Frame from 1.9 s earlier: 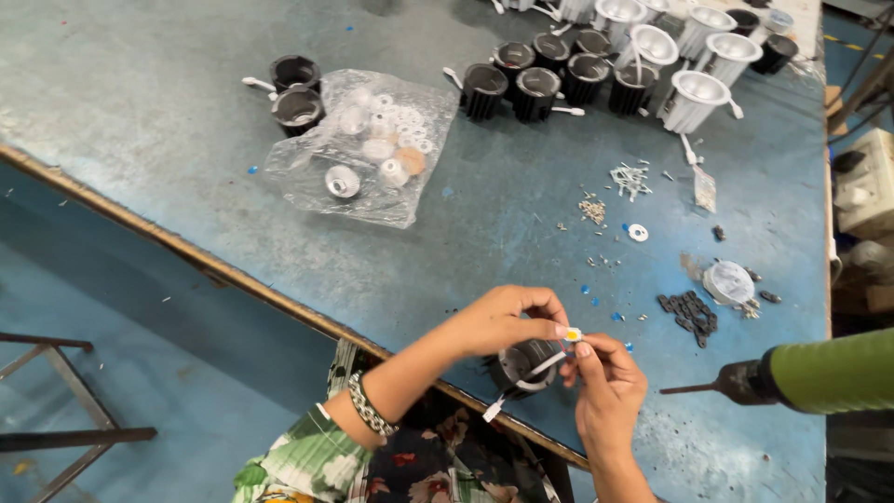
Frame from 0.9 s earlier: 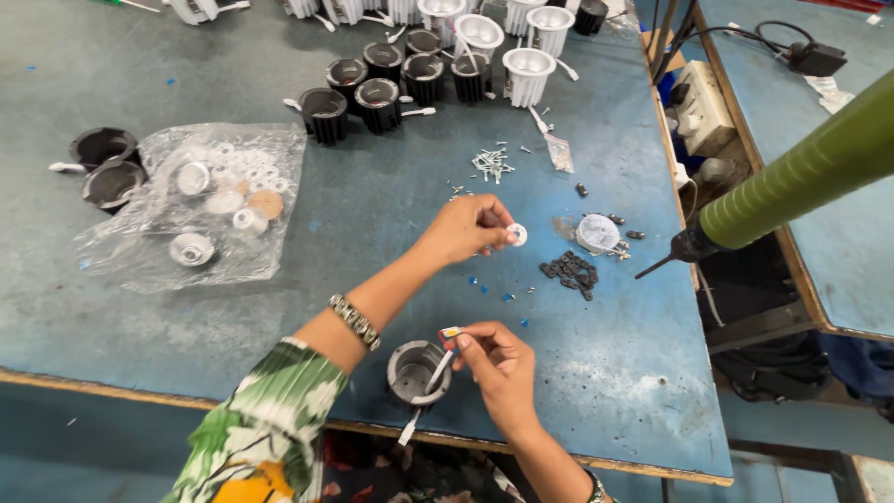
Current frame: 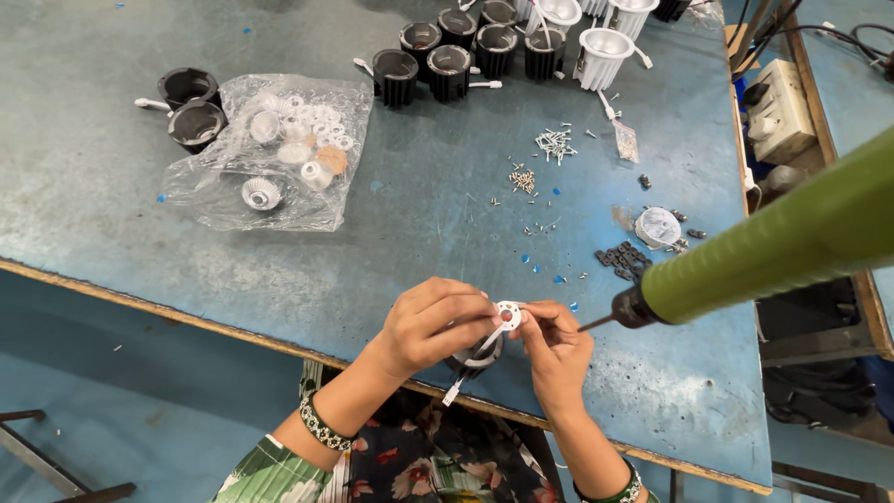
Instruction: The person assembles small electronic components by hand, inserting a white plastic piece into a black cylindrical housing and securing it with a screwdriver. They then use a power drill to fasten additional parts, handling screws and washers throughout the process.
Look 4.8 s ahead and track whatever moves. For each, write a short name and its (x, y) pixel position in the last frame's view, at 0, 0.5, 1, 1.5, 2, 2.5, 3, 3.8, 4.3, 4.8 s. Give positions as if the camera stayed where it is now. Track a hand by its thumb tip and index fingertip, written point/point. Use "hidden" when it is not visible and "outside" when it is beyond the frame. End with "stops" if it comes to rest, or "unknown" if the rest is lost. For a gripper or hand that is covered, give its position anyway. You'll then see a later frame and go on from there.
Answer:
white plastic ring holder: (507, 316) (486, 313) (493, 337) (495, 322) (490, 315) (490, 330) (487, 340) (496, 345) (498, 348) (507, 343)
LED chip with white cable: (518, 306) (513, 303) (509, 302) (509, 308) (507, 312) (497, 323) (490, 332) (500, 339) (502, 346) (511, 343)
left hand: (487, 323)/(493, 318) (479, 317)/(479, 303) (493, 342)/(485, 330) (494, 328)/(492, 314) (488, 319)/(486, 304) (484, 329)/(480, 321) (482, 338)/(475, 336) (485, 344)/(484, 337) (489, 348)/(480, 334) (497, 347)/(494, 324)
right hand: (522, 317)/(520, 310) (522, 313)/(518, 308) (520, 313)/(519, 308) (521, 316)/(518, 311) (512, 326)/(511, 315) (509, 333)/(512, 321) (504, 343)/(508, 334) (505, 341)/(519, 336) (513, 345)/(523, 344) (515, 344)/(530, 342)

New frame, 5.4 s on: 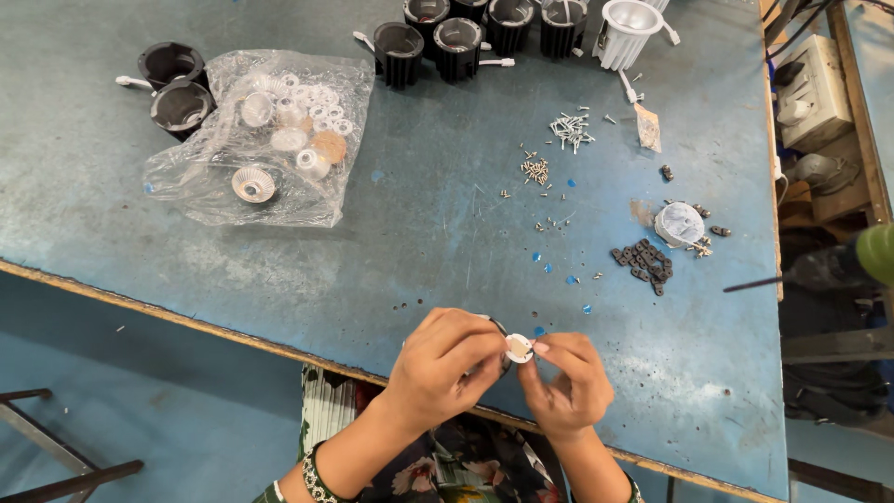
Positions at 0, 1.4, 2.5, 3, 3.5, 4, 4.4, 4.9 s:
white plastic ring holder: (518, 348) (511, 348) (500, 352) (497, 366) (499, 359) (510, 329) (479, 279) (449, 265)
LED chip with white cable: (518, 347) (514, 352) (504, 353) (499, 358) (502, 351) (518, 314) (524, 305) (520, 300)
left hand: (499, 353)/(500, 341) (505, 369)/(508, 333) (502, 379)/(503, 333) (498, 388)/(503, 350) (500, 375)/(507, 348) (515, 349)/(512, 322) (473, 293)/(485, 265) (480, 296)/(477, 286)
right hand: (522, 346)/(542, 345) (527, 349)/(529, 341) (520, 351)/(523, 345) (516, 354)/(523, 348) (522, 349)/(527, 347) (532, 319)/(533, 314) (539, 312)/(535, 308) (534, 311)/(534, 304)

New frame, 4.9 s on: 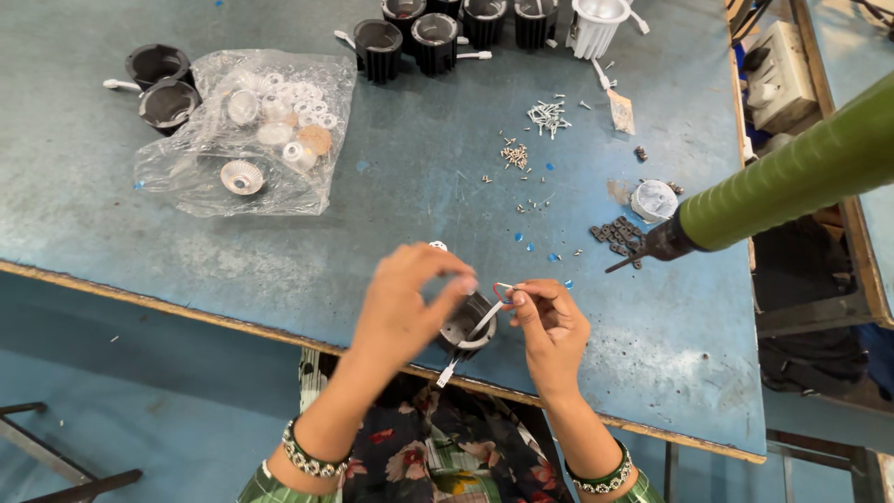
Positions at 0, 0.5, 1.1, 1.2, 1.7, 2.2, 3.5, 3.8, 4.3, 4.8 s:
white plastic ring holder: (437, 247) (437, 247) (437, 247) (437, 247) (437, 247) (437, 247) (452, 294) (477, 310) (486, 313) (485, 316)
LED chip with white cable: (506, 286) (513, 296) (503, 298) (504, 302) (493, 308) (495, 301) (503, 296) (504, 294) (505, 297) (490, 306)
left hand: (464, 282)/(460, 272) (497, 311)/(491, 300) (495, 314)/(490, 295) (493, 306)/(489, 298) (478, 303)/(474, 303) (479, 310)/(478, 304) (456, 307)/(447, 284) (478, 326)/(472, 300) (483, 331)/(480, 303) (484, 332)/(474, 309)
right hand: (519, 296)/(519, 290) (515, 298)/(522, 291) (514, 304)/(519, 292) (511, 309)/(518, 294) (499, 321)/(500, 308) (508, 310)/(505, 302) (515, 305)/(510, 296) (515, 306)/(511, 296) (516, 307)/(512, 297) (503, 322)/(507, 311)

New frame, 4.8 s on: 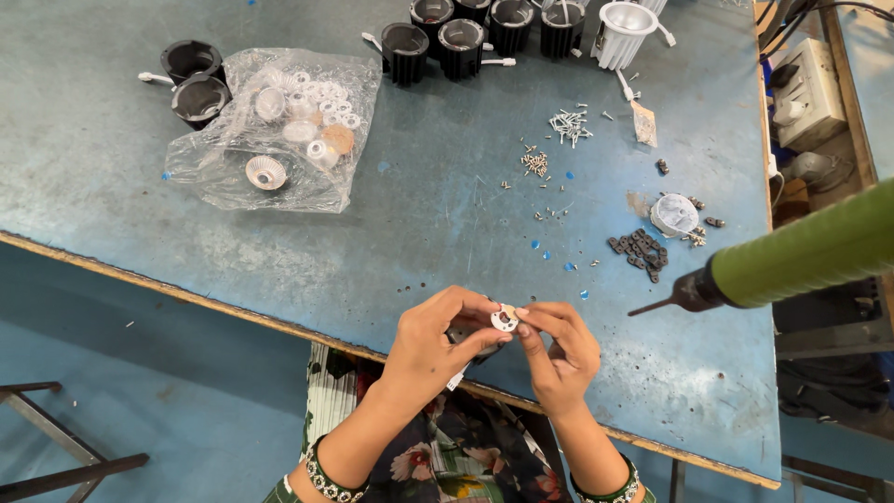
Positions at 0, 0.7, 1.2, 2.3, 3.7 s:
white plastic ring holder: (504, 319) (505, 318) (509, 331) (518, 323) (513, 337)
LED chip with white cable: (508, 309) (508, 315) (512, 325) (519, 320) (513, 333)
left hand: (503, 334)/(493, 311) (503, 334)/(501, 301) (506, 339)/(502, 322) (498, 330)/(496, 317) (499, 343)/(497, 330)

